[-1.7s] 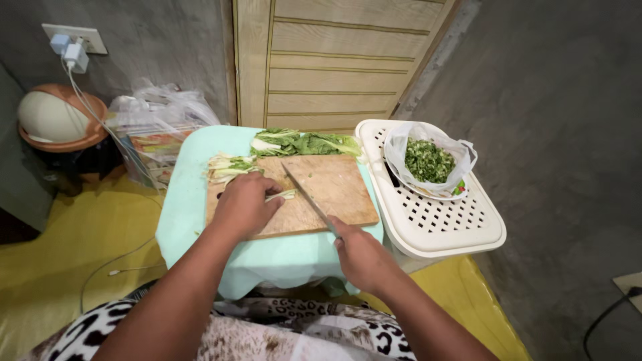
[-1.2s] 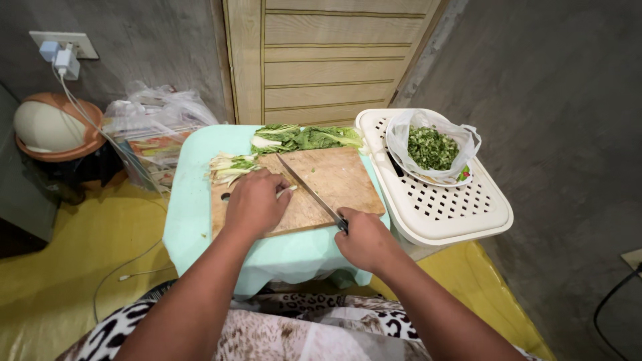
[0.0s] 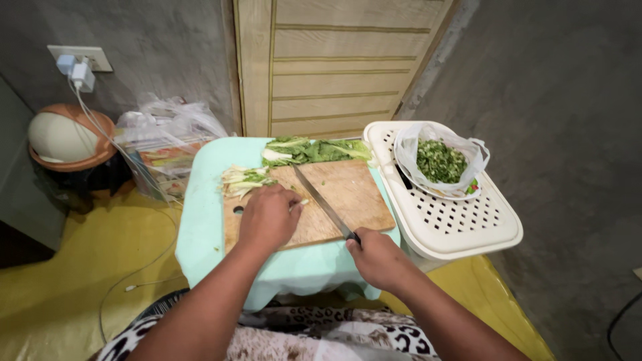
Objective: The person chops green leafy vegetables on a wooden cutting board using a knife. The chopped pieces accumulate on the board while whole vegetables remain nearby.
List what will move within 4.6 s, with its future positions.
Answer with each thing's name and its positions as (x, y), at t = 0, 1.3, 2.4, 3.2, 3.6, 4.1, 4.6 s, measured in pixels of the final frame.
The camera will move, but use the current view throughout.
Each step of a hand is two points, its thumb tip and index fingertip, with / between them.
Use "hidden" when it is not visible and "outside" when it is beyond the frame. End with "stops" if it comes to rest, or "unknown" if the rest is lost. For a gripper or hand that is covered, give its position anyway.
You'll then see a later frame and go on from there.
kitchen knife with black handle: (329, 212) (318, 211) (313, 205) (317, 210) (321, 198) (353, 177) (381, 188)
right hand: (348, 241)/(356, 247) (343, 244)/(355, 253) (332, 233)/(344, 241) (341, 241)/(353, 247) (340, 228)/(353, 235) (368, 207)/(375, 215) (396, 222)/(403, 230)

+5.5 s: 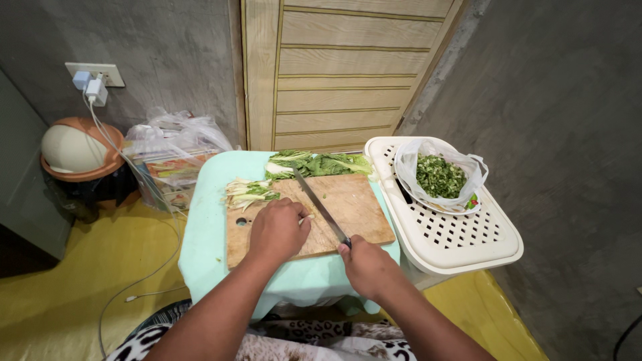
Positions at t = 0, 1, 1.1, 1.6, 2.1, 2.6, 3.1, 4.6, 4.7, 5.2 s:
kitchen knife with black handle: (326, 215) (318, 223) (319, 226) (328, 222) (313, 213) (311, 215) (315, 220) (315, 222) (318, 226) (322, 221)
right hand: (341, 244)/(352, 252) (335, 255)/(347, 263) (340, 261)/(352, 270) (348, 255)/(361, 263) (330, 243)/(343, 251) (331, 246)/(342, 255) (332, 250)/(343, 258) (333, 252)/(344, 260) (340, 261)/(351, 268) (343, 255)/(355, 262)

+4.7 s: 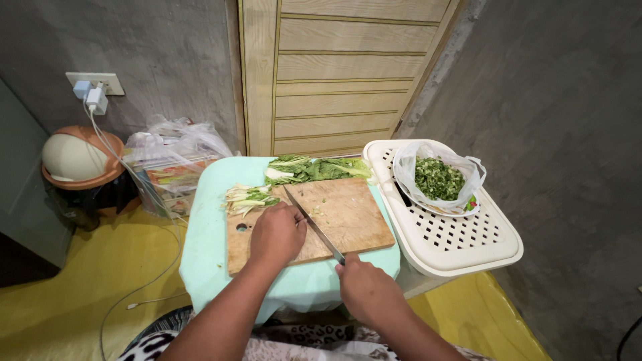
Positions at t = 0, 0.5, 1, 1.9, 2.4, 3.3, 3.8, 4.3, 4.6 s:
kitchen knife with black handle: (318, 232) (322, 226) (320, 220) (307, 212) (319, 230) (327, 220) (310, 216) (306, 214) (318, 231)
right hand: (340, 266)/(351, 274) (343, 260)/(355, 268) (338, 250)/(350, 260) (322, 239)/(333, 246) (339, 262)/(350, 272) (343, 252)/(355, 260) (325, 243)/(337, 251) (322, 242)/(334, 249) (340, 265)/(351, 277)

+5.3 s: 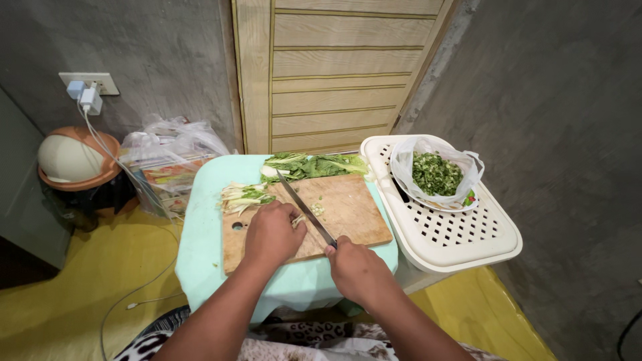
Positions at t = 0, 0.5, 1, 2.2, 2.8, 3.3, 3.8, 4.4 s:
kitchen knife with black handle: (310, 216) (304, 214) (300, 212) (316, 228) (313, 225) (316, 230) (311, 221) (308, 219)
right hand: (330, 247)/(342, 256) (321, 242)/(334, 249) (316, 240)/(329, 246) (335, 261)/(346, 271) (330, 254)/(341, 264) (335, 261)/(347, 268) (326, 249)/(339, 258) (325, 247)/(337, 253)

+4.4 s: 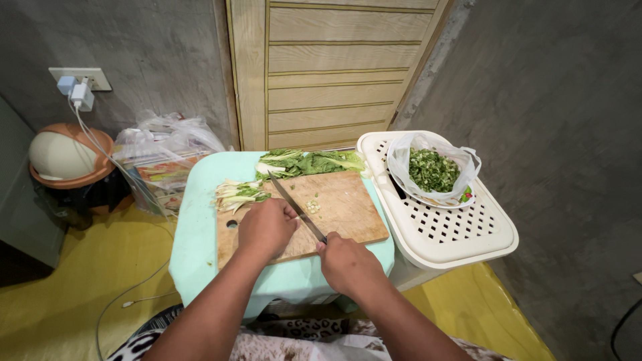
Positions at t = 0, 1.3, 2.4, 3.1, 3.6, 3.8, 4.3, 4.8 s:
kitchen knife with black handle: (303, 215) (308, 215) (306, 223) (320, 222) (308, 222) (309, 223) (311, 225) (302, 222)
right hand: (321, 243)/(333, 249) (326, 247)/(337, 254) (325, 256)/(335, 264) (340, 254)/(351, 263) (325, 253)/(338, 261) (327, 255)/(340, 264) (331, 257)/(343, 267) (318, 251)/(329, 259)

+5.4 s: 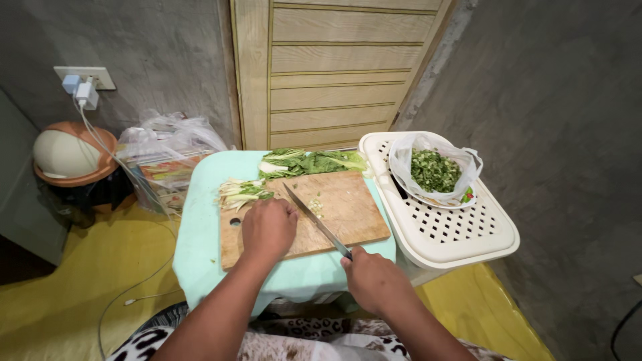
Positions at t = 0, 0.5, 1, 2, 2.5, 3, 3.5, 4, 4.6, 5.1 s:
thin pale green vegetable stalks: hidden hidden hidden (269, 199) (271, 205) (302, 217) (298, 222) (303, 216) (297, 218) (295, 215)
left hand: (295, 215)/(291, 219) (310, 214)/(306, 211) (250, 192)/(258, 184) (270, 195)/(268, 189) (259, 206)/(267, 204) (299, 216)/(303, 208) (302, 229)/(304, 225) (302, 220)/(308, 208) (294, 223)/(302, 214) (294, 221)/(300, 211)
right hand: (346, 259)/(358, 267) (334, 250)/(345, 259) (330, 259)/(341, 268) (340, 256)/(352, 265) stops

